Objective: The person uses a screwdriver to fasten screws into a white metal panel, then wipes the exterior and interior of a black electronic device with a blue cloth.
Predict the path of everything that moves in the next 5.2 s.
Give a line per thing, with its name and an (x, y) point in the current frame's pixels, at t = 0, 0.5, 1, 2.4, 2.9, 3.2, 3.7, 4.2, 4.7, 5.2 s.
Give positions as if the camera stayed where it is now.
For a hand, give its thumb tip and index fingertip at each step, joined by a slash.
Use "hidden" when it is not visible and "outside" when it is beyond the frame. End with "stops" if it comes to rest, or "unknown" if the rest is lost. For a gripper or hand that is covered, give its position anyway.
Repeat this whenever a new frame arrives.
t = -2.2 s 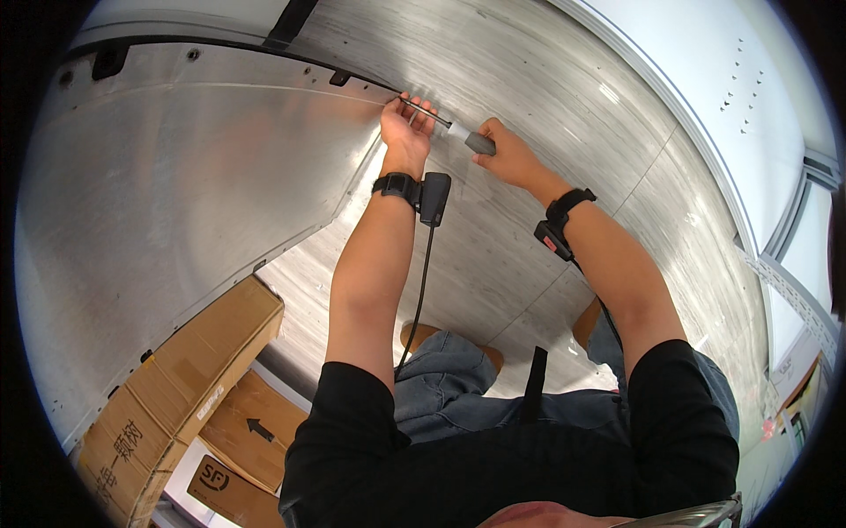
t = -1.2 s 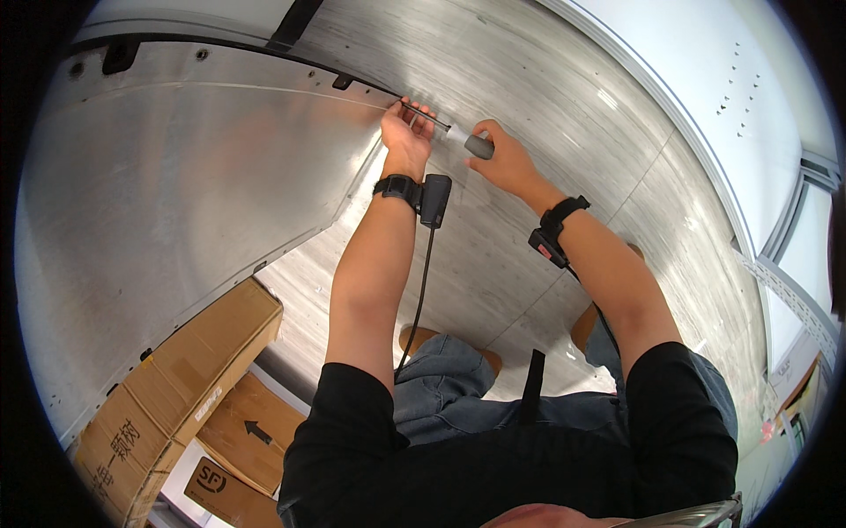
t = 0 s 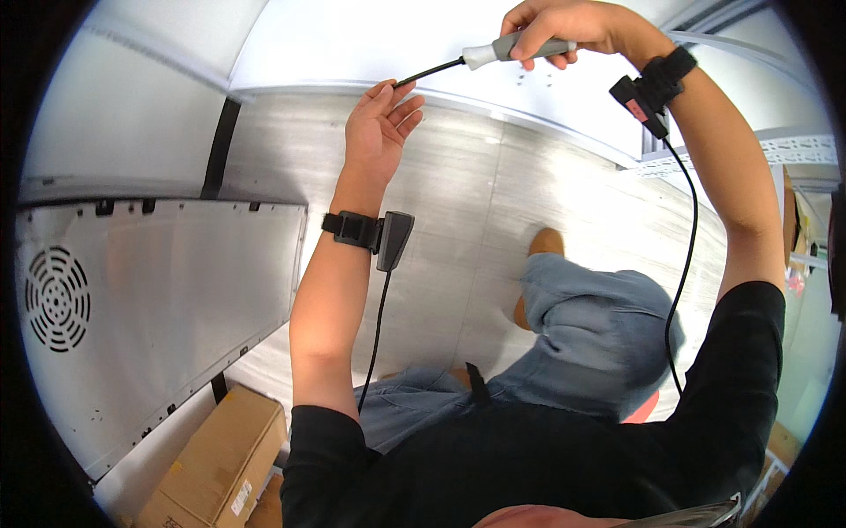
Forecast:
gray-handled screwdriver: (481, 55) (566, 143) (572, 154) (320, 273) (339, 300) (331, 301) stops
small screw: (393, 87) (517, 102) (528, 103) hidden hidden hidden hidden hidden hidden hidden
left hand: (383, 92)/(392, 87) (509, 98)/(509, 103) (525, 104)/(521, 102) (301, 286)/(305, 276) (303, 292)/(304, 289) (299, 290)/(298, 288) (299, 288)/(299, 288) (299, 287)/(299, 288) stops
right hand: (509, 57)/(511, 59) (582, 156)/(575, 153) (581, 171)/(578, 165) (326, 272)/(345, 265) (350, 300)/(357, 301) (344, 300)/(349, 306) (346, 296)/(350, 305) (347, 293)/(351, 307) (347, 293)/(349, 307) (345, 314)/(350, 298)

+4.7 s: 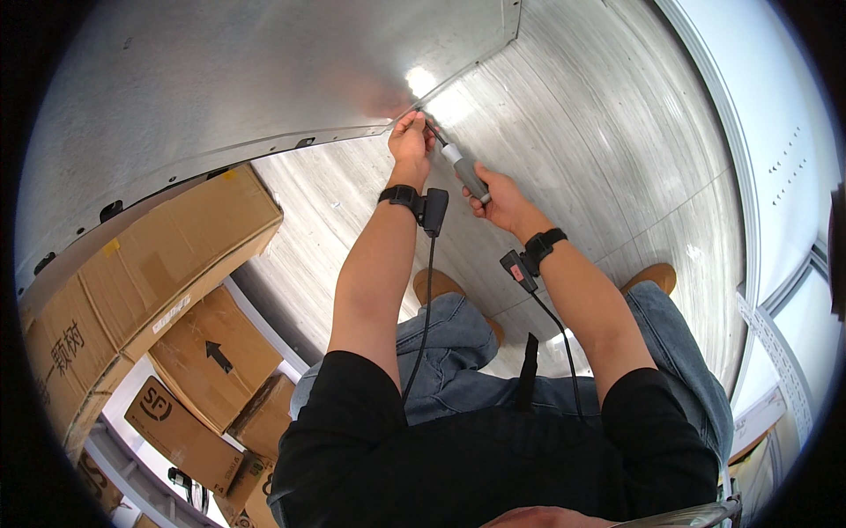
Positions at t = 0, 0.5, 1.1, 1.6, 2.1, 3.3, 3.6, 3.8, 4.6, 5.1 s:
right hand: (476, 163)/(461, 177) (455, 181)/(468, 168) (464, 196)/(468, 170) (462, 186)/(464, 173) (459, 191)/(470, 169) (454, 190)/(459, 182) (455, 185)/(459, 177) stops

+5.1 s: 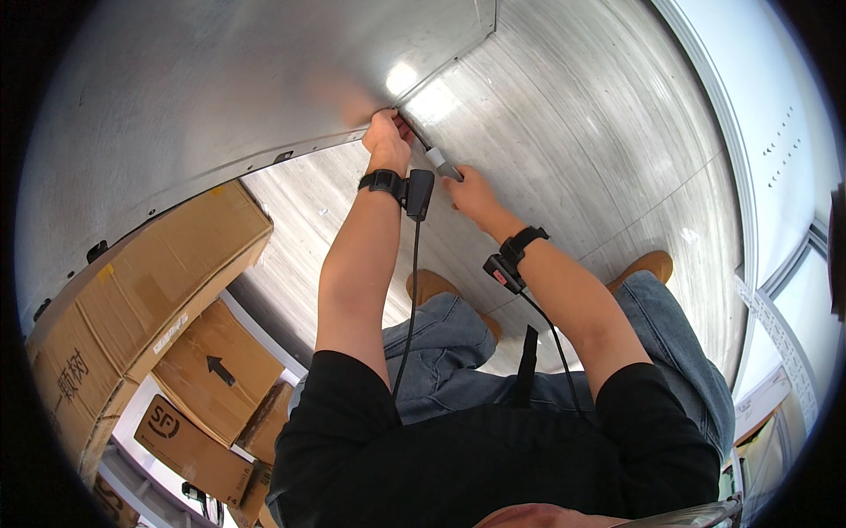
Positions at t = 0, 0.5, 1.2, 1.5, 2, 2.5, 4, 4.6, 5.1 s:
gray-handled screwdriver: (435, 157) (433, 157) (441, 153) (441, 152) (440, 152) (434, 159) hidden (749, 234) (748, 238)
small screw: (397, 107) (397, 107) (397, 107) (397, 107) (397, 107) (397, 115) (810, 132) (760, 171) (756, 164)
left hand: (393, 110)/(395, 111) (393, 110)/(395, 111) (393, 110)/(396, 112) (393, 110)/(395, 112) (397, 107)/(396, 110) (397, 107)/(397, 111) (797, 106)/(790, 107) (745, 161)/(744, 153) (742, 162)/(745, 152)

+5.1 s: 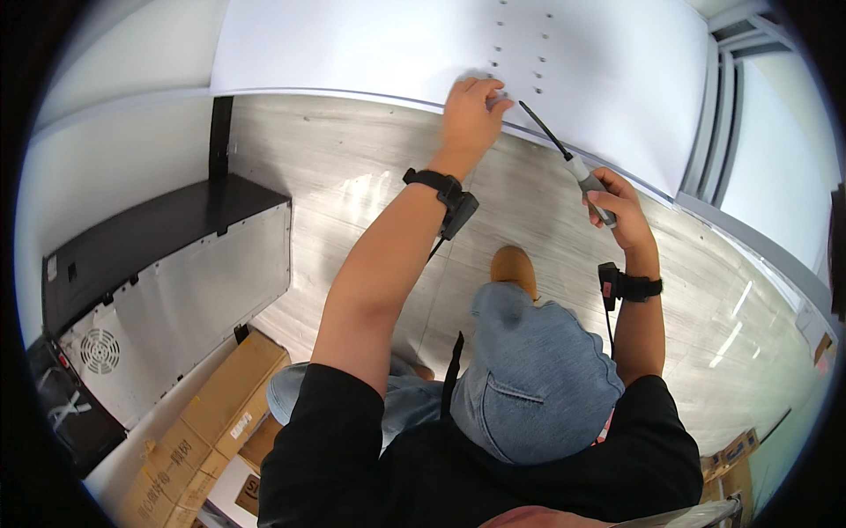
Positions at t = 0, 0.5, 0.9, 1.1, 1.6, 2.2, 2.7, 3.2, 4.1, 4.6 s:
gray-handled screwdriver: (578, 168) (341, 193) (292, 232) (309, 234) (326, 238) (323, 237) (323, 236) (323, 236) (331, 233) (333, 234)
left hand: (506, 100)/(500, 87) (325, 200)/(331, 195) (306, 230)/(313, 220) (302, 226)/(311, 216) (299, 223)/(307, 215) (306, 216)/(311, 211) (305, 218)/(310, 213) (304, 219)/(309, 214) (311, 212)/(311, 218) (311, 215)/(313, 217)
right hand: (590, 192)/(586, 183) (359, 195)/(371, 191) (294, 231)/(310, 227) (314, 236)/(328, 237) (332, 244)/(343, 243) (330, 243)/(337, 246) (330, 240)/(337, 243) (332, 238)/(338, 244) (338, 251)/(345, 233) (338, 248)/(347, 234)

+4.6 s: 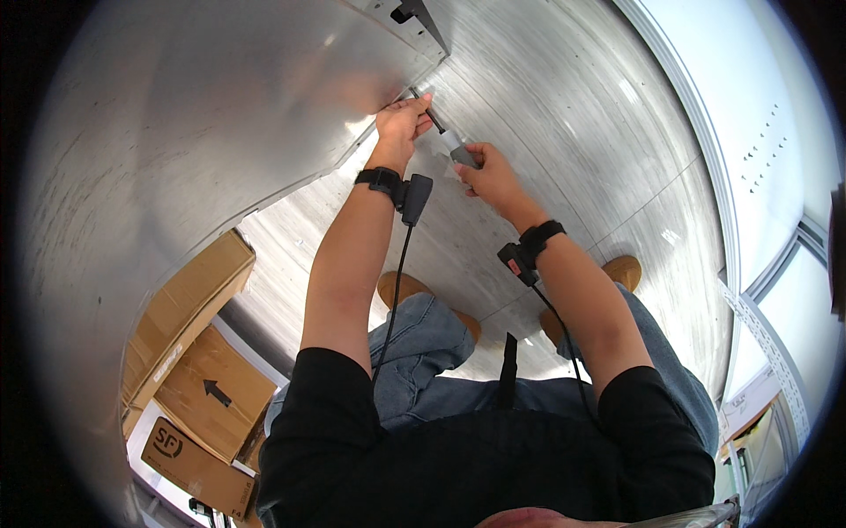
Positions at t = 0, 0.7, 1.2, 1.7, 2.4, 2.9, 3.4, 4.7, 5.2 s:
gray-handled screwdriver: (451, 140) (451, 139) (451, 141) (449, 141) (452, 140) (455, 148) (472, 156) hidden hidden
metal panel with round vent: (152, 145) (152, 145) (152, 145) (152, 145) (152, 145) (152, 145) (152, 145) (141, 186) (151, 178)
left hand: (426, 98)/(423, 102) (422, 95)/(420, 96) (424, 96)/(422, 98) (411, 91)/(415, 90) (410, 91)/(416, 88) (411, 91)/(417, 92) (411, 103)/(421, 103) (153, 167)/(173, 145) (187, 136)/(209, 127)
right hand: (456, 161)/(464, 150) (455, 162)/(467, 145) (457, 161)/(463, 151) (452, 169)/(457, 155) (460, 158)/(461, 151) (457, 181)/(463, 162) (470, 185)/(475, 174) unknown

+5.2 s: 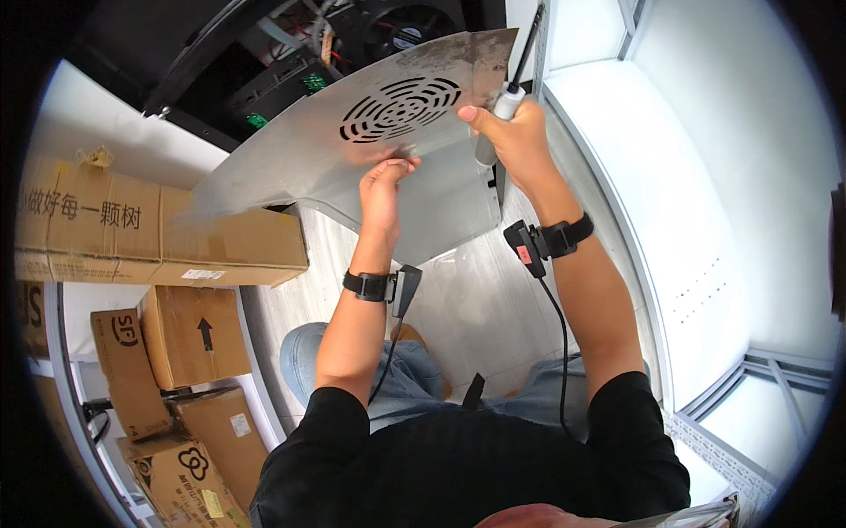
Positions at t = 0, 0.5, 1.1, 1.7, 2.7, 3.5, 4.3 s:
gray-handled screwdriver: (508, 103) (648, 87) (735, 173) (713, 203) (639, 231) (649, 264) (657, 380)
metal panel with round vent: (370, 165) (462, 124) (586, 127) (642, 126) (633, 158) (647, 168) (647, 168)
small screw: hidden hidden hidden hidden hidden (619, 245) (661, 326)
left hand: (400, 165)/(411, 169) (482, 191)/(488, 196) (545, 266)/(548, 272) (534, 150)/(538, 151) (552, 122)/(555, 125) (617, 239)/(619, 239) (660, 327)/(661, 324)
right hand: (461, 112)/(471, 115) (606, 61)/(608, 73) (732, 139)/(725, 147) (718, 174)/(708, 176) (648, 211)/(646, 217) (645, 245)/(644, 245) (657, 363)/(656, 363)

